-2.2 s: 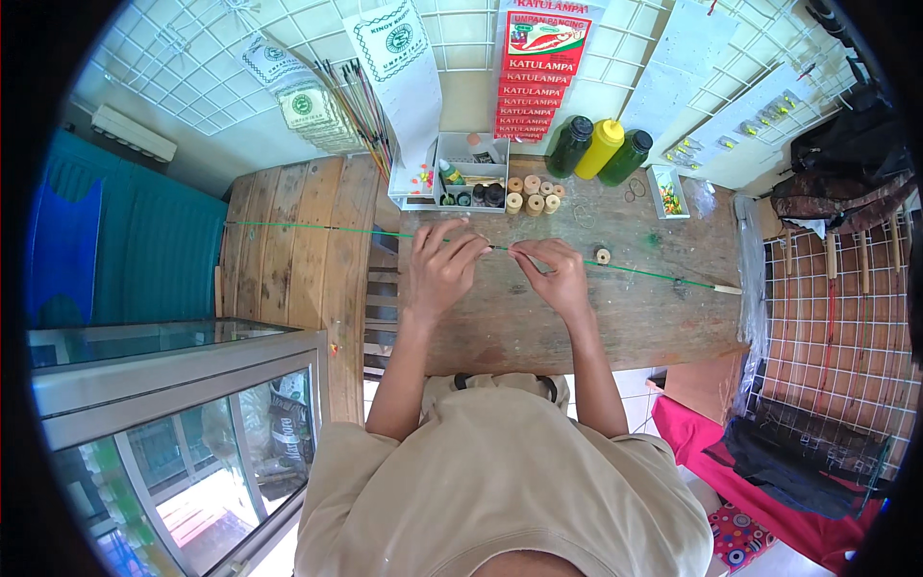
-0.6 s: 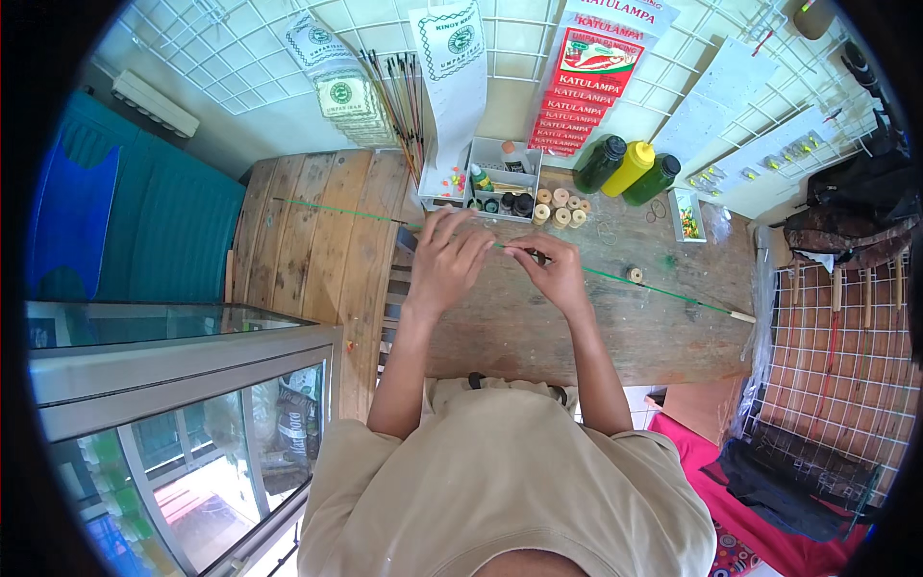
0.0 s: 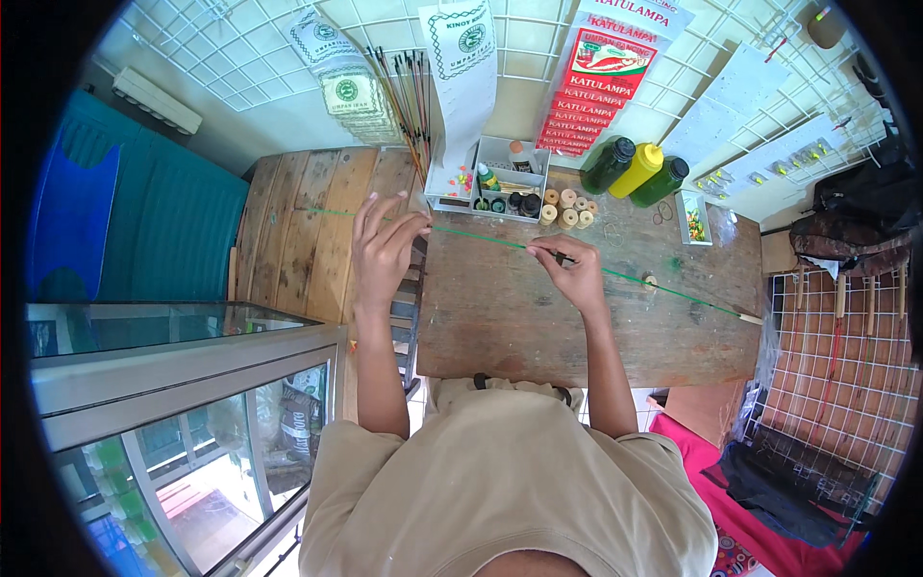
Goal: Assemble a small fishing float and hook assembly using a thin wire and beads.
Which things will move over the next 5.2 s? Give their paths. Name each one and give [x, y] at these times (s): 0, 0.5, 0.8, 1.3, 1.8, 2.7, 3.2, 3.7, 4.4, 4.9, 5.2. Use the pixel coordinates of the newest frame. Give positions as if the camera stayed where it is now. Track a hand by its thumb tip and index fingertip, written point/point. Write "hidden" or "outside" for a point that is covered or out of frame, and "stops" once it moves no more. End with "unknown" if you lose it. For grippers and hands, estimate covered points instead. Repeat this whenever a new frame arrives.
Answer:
left hand: [421, 228]/[425, 219] [428, 237]/[437, 231] [434, 237]/[442, 235] [437, 240]/[443, 237] [384, 234]/[390, 231] [403, 229]/[407, 226] [421, 232]/[419, 222] [419, 233]/[423, 227] [420, 232]/[425, 226] [423, 233]/[424, 230] [420, 235]/[426, 238]
right hand: [534, 252]/[533, 244] [511, 255]/[508, 246] [493, 250]/[488, 240] [485, 245]/[479, 237] [506, 243]/[499, 238] [484, 242]/[484, 233] [462, 236]/[457, 221] [464, 236]/[465, 228] [458, 240]/[457, 230] [452, 239]/[449, 226] [457, 243]/[456, 232]

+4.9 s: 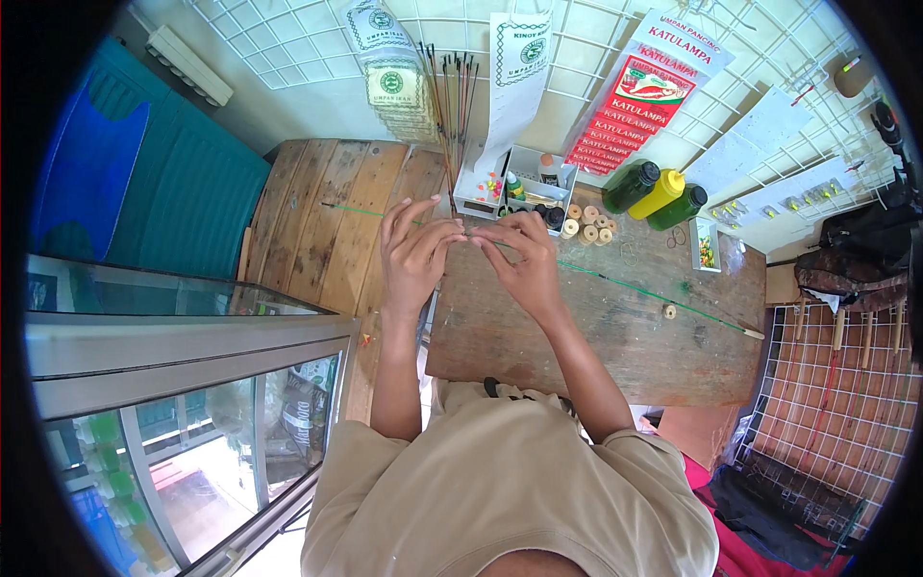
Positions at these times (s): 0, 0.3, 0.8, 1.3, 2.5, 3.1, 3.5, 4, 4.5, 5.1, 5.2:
thin green fishing rod: [560, 263] [563, 262] [556, 261] [561, 264] [564, 269] [564, 271] [571, 285] [568, 278] [578, 271] stops
left hand: [455, 233]/[456, 231] [450, 235]/[456, 239] [394, 217]/[394, 220] [390, 212]/[384, 210] [386, 220]/[378, 212] [391, 228]/[384, 218] [387, 225]/[384, 216] [389, 224]/[382, 211] [412, 221]/[398, 199] [411, 235]/[413, 222] [414, 232]/[415, 221]
right hand: [483, 242]/[481, 229] [486, 247]/[486, 236] [499, 246]/[499, 237] [503, 251]/[502, 230] [418, 233]/[413, 216] [417, 236]/[417, 225] [416, 237]/[414, 221] [417, 232]/[409, 217] [439, 217]/[436, 205] [404, 231]/[402, 214] [402, 232]/[400, 216]

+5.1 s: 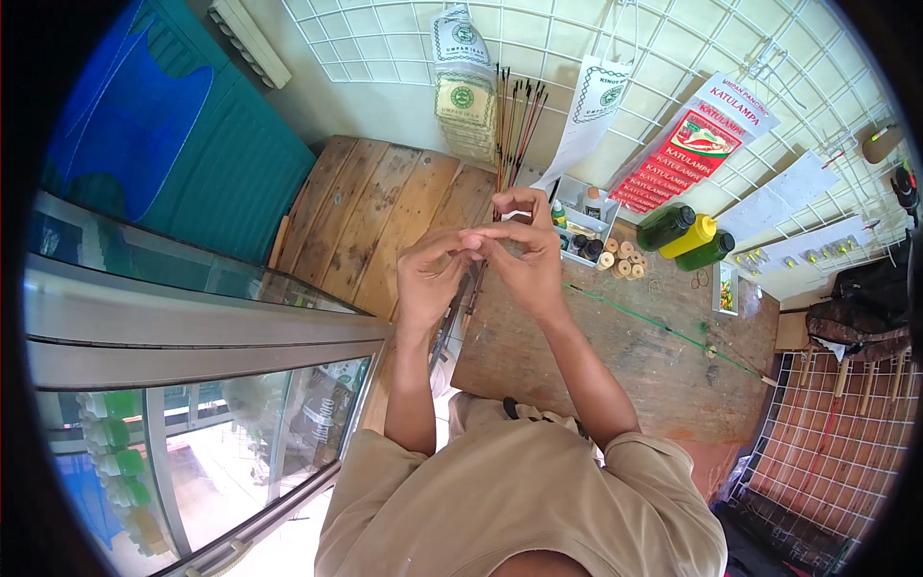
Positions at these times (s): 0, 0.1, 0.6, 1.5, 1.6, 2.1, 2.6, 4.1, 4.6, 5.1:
left hand: [469, 250]/[474, 238] [472, 248]/[476, 237] [462, 236]/[461, 228] [450, 243]/[443, 228] [450, 243]/[442, 228] [455, 240]/[452, 214] [453, 238]/[455, 226] [447, 241]/[436, 227] [452, 245]/[442, 231] [417, 234]/[414, 237]
right hand: [467, 246]/[469, 230] [465, 247]/[467, 231] [480, 253]/[482, 228] [471, 229]/[470, 214] [472, 231]/[472, 218] [488, 250]/[478, 232] [481, 248]/[481, 228] [475, 248]/[480, 235] [475, 252]/[478, 239] [475, 265]/[474, 251]

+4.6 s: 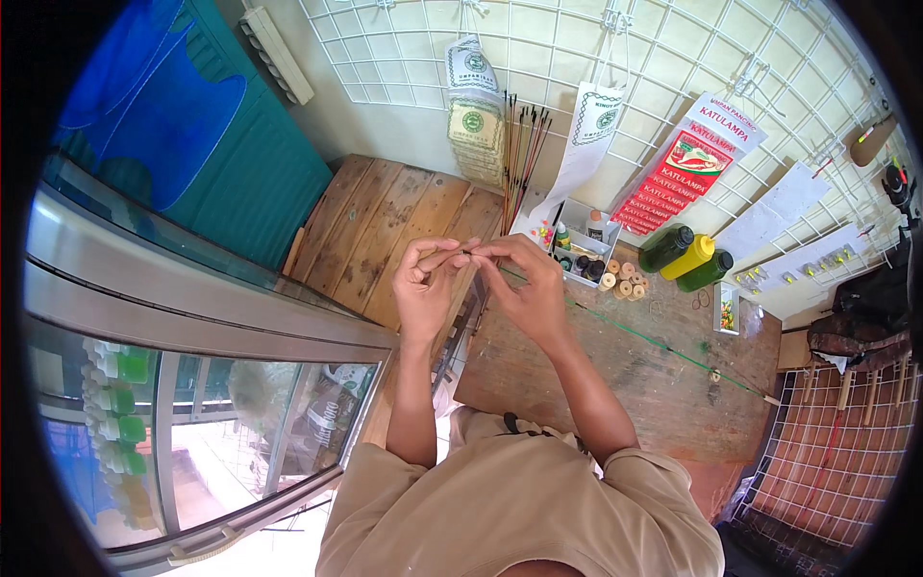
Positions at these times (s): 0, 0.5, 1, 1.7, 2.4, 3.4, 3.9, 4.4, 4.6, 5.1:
thin green fishing rod: [623, 329] [620, 331] [634, 327] [640, 337] [603, 361] [590, 414] [570, 419] [577, 367] [597, 369] [572, 405]
left hand: [459, 257]/[450, 243] [427, 243]/[424, 246] [450, 253]/[439, 213] [465, 258]/[467, 250] [381, 282]/[382, 267] [266, 433]/[261, 403] [240, 418]/[239, 388] [274, 386]/[272, 354] [340, 406]/[343, 374] [459, 446]/[468, 420]
right hand: [480, 262]/[482, 251] [480, 276]/[479, 262] [500, 264]/[497, 253] [494, 283]/[495, 263] [648, 369]/[648, 351] [663, 401]/[659, 383] [678, 434]/[680, 413] [636, 421]/[639, 404] [616, 412]/[613, 397] [589, 415]/[581, 404]

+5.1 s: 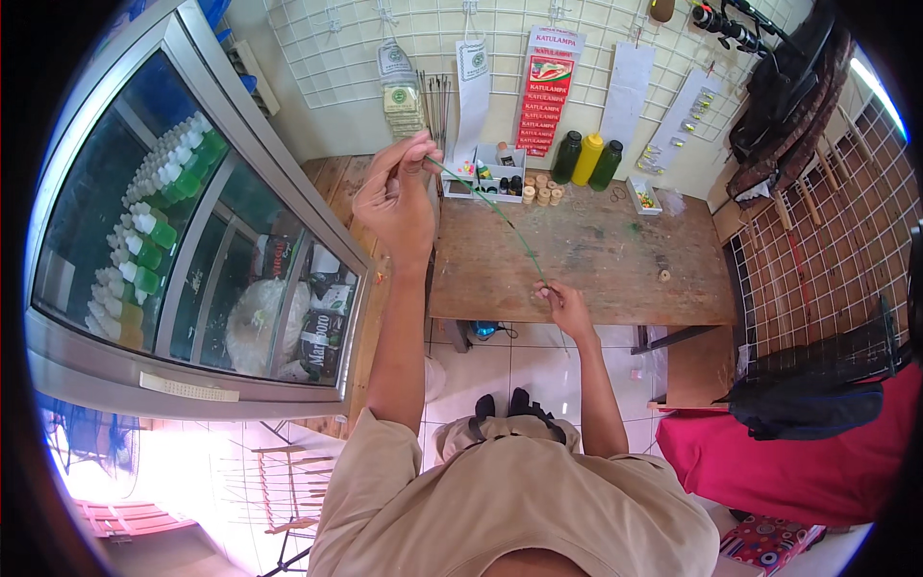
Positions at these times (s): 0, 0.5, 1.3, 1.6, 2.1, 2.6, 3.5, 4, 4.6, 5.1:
thin green fishing rod: [512, 226] [587, 249] [596, 218] [577, 216] [570, 200] [573, 190] [596, 199] [625, 209] [643, 206] [643, 199]
left hand: [417, 147]/[420, 138] [509, 82]/[495, 56] [583, 90]/[580, 81] [592, 101]/[573, 79] [580, 112]/[582, 116] [585, 129]/[588, 138] [606, 166]/[606, 165] [640, 134]/[630, 124] [664, 131]/[656, 123] [649, 113]/[640, 105]
right hand: [550, 291]/[539, 284] [577, 282]/[564, 273] [589, 272]/[576, 262] [586, 271]/[574, 260] [569, 267]/[558, 257] [591, 190]/[586, 172] [622, 90]/[615, 79] [646, 97]/[637, 91] [681, 78]/[670, 79] [716, 57]/[700, 54]

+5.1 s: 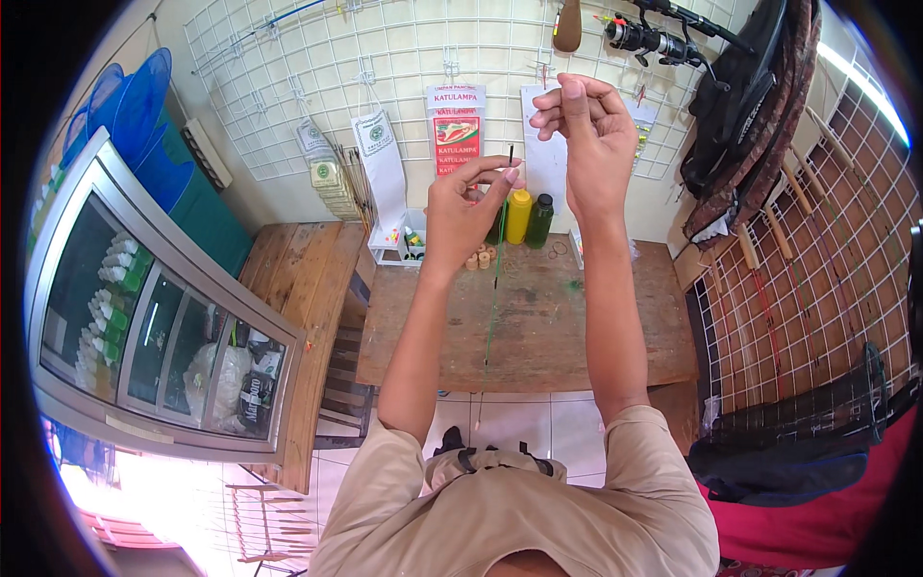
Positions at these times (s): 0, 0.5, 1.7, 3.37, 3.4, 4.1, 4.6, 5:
thin green fishing rod: [496, 283] [475, 262] [436, 249] hidden hidden hidden [433, 271] [438, 272]
small yellow bead: hidden hidden hidden hidden hidden [395, 202] [388, 148] [374, 119]
left hand: [514, 174]/[512, 164] [484, 161]/[480, 143] [435, 177]/[429, 164] [395, 252]/[403, 245] [395, 253]/[402, 247] [394, 208]/[392, 197] [388, 149]/[387, 144] [377, 120]/[373, 117]
right hand: [571, 81]/[559, 82] [490, 95]/[487, 91] [454, 148]/[458, 145] [432, 202]/[433, 204] [431, 201]/[433, 203] [416, 181]/[417, 179] [409, 154]/[410, 150] [416, 151]/[421, 137]

